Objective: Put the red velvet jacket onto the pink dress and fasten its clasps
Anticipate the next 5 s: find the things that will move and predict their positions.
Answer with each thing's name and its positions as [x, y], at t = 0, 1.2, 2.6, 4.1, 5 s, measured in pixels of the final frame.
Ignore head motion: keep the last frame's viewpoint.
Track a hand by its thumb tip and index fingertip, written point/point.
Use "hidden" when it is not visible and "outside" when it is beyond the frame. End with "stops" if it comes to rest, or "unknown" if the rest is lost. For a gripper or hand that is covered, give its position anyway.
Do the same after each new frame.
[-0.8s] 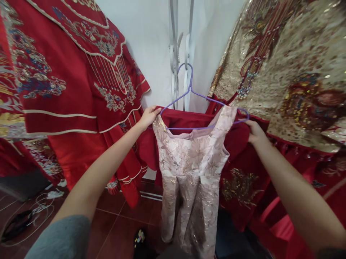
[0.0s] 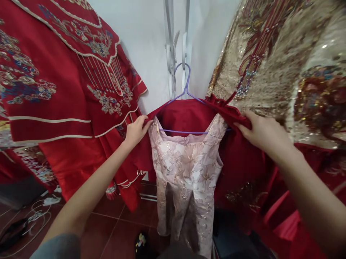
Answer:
red velvet jacket: [187, 119] [192, 142] [192, 144] [189, 141] [188, 140]
left hand: [152, 122]/[149, 119] [183, 134]/[178, 132] [185, 135]/[183, 133] [181, 134]/[186, 134] [158, 151]/[168, 149]
right hand: [234, 124]/[240, 117] [189, 132]/[191, 128] [187, 131]/[190, 128] [191, 157]/[196, 145] [169, 153]/[171, 147]

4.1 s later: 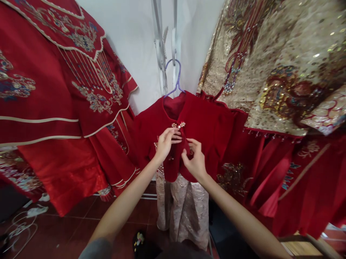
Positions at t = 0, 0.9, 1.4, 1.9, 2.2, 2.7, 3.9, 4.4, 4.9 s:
left hand: [174, 130]/[179, 130] [153, 148]/[162, 145] [158, 145]/[158, 142] [162, 146]/[156, 141] [160, 146]/[156, 140] [161, 145]/[159, 141] [177, 167]/[173, 159] [180, 164]/[173, 155] [176, 165]/[174, 159]
right hand: [185, 152]/[189, 140] [164, 150]/[166, 143] [166, 148]/[169, 143] [165, 144]/[165, 139] [164, 142]/[162, 139] [163, 141]/[161, 139] [180, 156]/[183, 155] [183, 156]/[185, 154] [183, 157]/[184, 155]

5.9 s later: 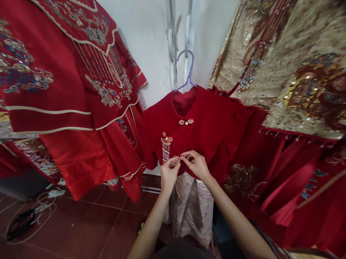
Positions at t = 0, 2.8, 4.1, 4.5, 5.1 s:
red velvet jacket: [189, 132] [199, 112] [199, 112] [199, 112] [198, 128]

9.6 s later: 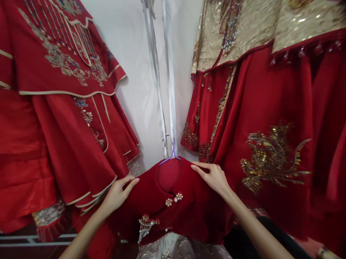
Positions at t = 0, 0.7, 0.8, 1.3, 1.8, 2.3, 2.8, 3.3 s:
pink brocade dress: [181, 249] [172, 245] [171, 248] outside outside outside outside outside
left hand: [138, 179]/[137, 186] [137, 175]/[136, 182] [136, 179]/[135, 185] [159, 194]/[155, 183] outside/[193, 256] outside outside outside
right hand: [194, 166]/[192, 163] [192, 165]/[191, 162] [192, 168]/[190, 165] [191, 192]/[190, 180] [186, 245]/[182, 225] outside [228, 248]/[247, 252] [232, 250]/[249, 253]

